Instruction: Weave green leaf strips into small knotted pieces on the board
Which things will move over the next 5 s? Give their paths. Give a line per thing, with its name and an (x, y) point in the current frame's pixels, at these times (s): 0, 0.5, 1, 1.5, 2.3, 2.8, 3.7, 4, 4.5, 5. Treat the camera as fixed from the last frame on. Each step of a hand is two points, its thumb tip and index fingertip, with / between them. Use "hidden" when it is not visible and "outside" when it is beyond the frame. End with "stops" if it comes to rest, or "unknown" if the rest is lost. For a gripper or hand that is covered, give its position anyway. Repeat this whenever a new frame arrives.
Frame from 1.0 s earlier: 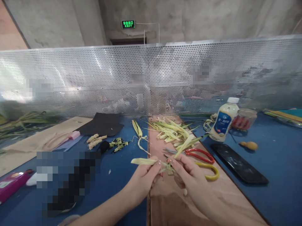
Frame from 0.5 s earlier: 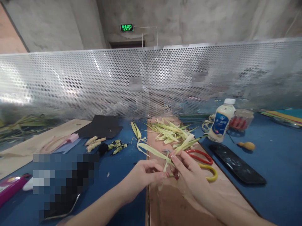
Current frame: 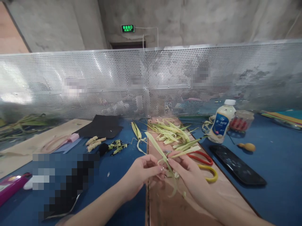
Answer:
left hand: (163, 169)/(159, 169) (163, 171)/(157, 169) (161, 166)/(158, 166) (162, 166)/(158, 167) (160, 165)/(160, 158) (161, 165)/(162, 163) (161, 164)/(161, 158) (162, 165)/(162, 159) (163, 169)/(163, 162) (165, 169)/(165, 161)
right hand: (168, 160)/(168, 159) (168, 159)/(168, 160) (165, 162)/(164, 158) (165, 164)/(164, 161) (167, 164)/(165, 160) (165, 163)/(163, 163) (168, 164)/(167, 165) (165, 174)/(163, 158) (161, 173)/(164, 163) (165, 160)/(163, 157)

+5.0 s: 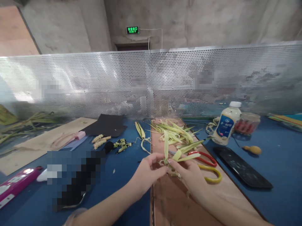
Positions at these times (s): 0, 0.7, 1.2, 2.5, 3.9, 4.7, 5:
woven green leaf strip piece: (169, 164) (164, 162) (167, 167) (164, 171) stops
left hand: (170, 168)/(169, 161) (164, 161)/(162, 158) (170, 171)/(167, 170) (171, 182)/(167, 175) (166, 178)/(169, 175) (173, 176)/(173, 173) (166, 180)/(167, 178)
right hand: (169, 159)/(167, 156) (174, 164)/(168, 163) (168, 165)/(172, 172) (167, 181)/(162, 181) (169, 170)/(174, 173) (168, 167)/(164, 166) (168, 167)/(168, 167)

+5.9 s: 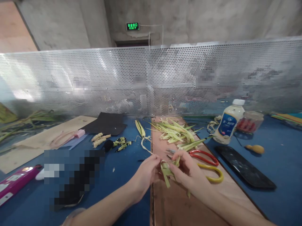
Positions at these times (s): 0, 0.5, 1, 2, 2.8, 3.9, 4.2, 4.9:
woven green leaf strip piece: (167, 169) (168, 170) (166, 168) (172, 164) (170, 164) (166, 167) (166, 166) (171, 169)
left hand: (162, 158)/(165, 164) (166, 160)/(166, 165) (163, 157)/(163, 162) (156, 153)/(155, 158) (163, 154)/(167, 163) (158, 154)/(161, 164) (156, 153)/(160, 160) (165, 160)/(163, 164)
right hand: (171, 164)/(174, 163) (171, 164)/(174, 162) (171, 164)/(171, 162) (183, 157)/(181, 156) (183, 163)/(179, 158) (172, 165)/(169, 169) (172, 164)/(172, 171) (168, 174)/(166, 162)

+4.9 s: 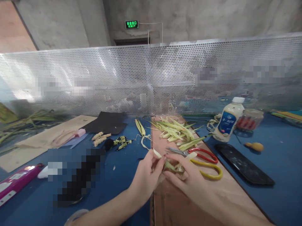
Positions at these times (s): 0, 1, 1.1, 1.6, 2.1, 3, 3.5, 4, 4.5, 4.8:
woven green leaf strip piece: (170, 166) (174, 166) (173, 165) (171, 165) (171, 169) (172, 167) (170, 161) (174, 161) (170, 161) (168, 160)
left hand: (164, 158)/(163, 162) (158, 152)/(160, 160) (159, 152)/(161, 159) (169, 160)/(171, 164) (170, 161)/(169, 166) (171, 162)/(172, 168) (166, 162)/(164, 150) (168, 163)/(170, 157) (164, 165)/(169, 158) (168, 161)/(170, 157)
right hand: (167, 171)/(166, 160) (171, 165)/(171, 164) (170, 166)/(170, 164) (166, 171)/(164, 160) (174, 161)/(170, 161) (176, 157)/(172, 156) (168, 164)/(166, 160) (172, 162)/(171, 160) (174, 165)/(168, 155) (174, 164)/(168, 151)

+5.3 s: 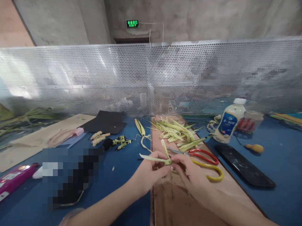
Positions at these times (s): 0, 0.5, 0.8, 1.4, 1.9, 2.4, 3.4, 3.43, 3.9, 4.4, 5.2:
woven green leaf strip piece: (168, 163) (169, 161) (169, 163) (172, 168) (172, 167) (171, 165) (170, 163) (170, 163) (171, 165) (173, 164) (169, 166)
left hand: (174, 167)/(169, 165) (167, 158)/(171, 162) (165, 157)/(171, 167) (163, 164)/(168, 168) (162, 157)/(163, 166) (175, 168)/(173, 165) (167, 166)/(171, 164) (168, 166)/(171, 165) (167, 170)/(171, 167) (168, 170)/(175, 172) (169, 160)/(169, 166)
right hand: (175, 165)/(171, 161) (175, 165)/(170, 162) (171, 167)/(165, 157) (171, 172)/(171, 171) (176, 172)/(172, 166) (178, 171)/(174, 155) (174, 171)/(168, 158) (174, 171)/(168, 158) (171, 169)/(166, 161) (174, 166)/(172, 165) (177, 168)/(168, 165)

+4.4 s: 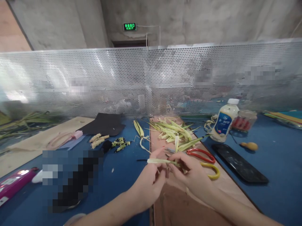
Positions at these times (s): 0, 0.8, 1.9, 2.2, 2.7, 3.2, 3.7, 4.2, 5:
woven green leaf strip piece: (171, 163) (167, 165) (169, 169) (165, 166) (165, 167) (164, 162) (169, 163) (170, 163) (172, 166)
left hand: (166, 169)/(172, 171) (167, 160)/(167, 166) (174, 176)/(169, 177) (165, 160)/(163, 168) (163, 160)/(159, 168) (160, 155)/(162, 159) (164, 157)/(167, 167) (163, 158)/(162, 167) (163, 159)/(161, 171)
right hand: (172, 165)/(170, 164) (175, 167)/(166, 164) (174, 165)/(170, 167) (171, 168)/(172, 170) (171, 161)/(178, 173) (171, 163)/(172, 170) (168, 167)/(167, 161) (169, 166)/(167, 159) (171, 166)/(172, 169)

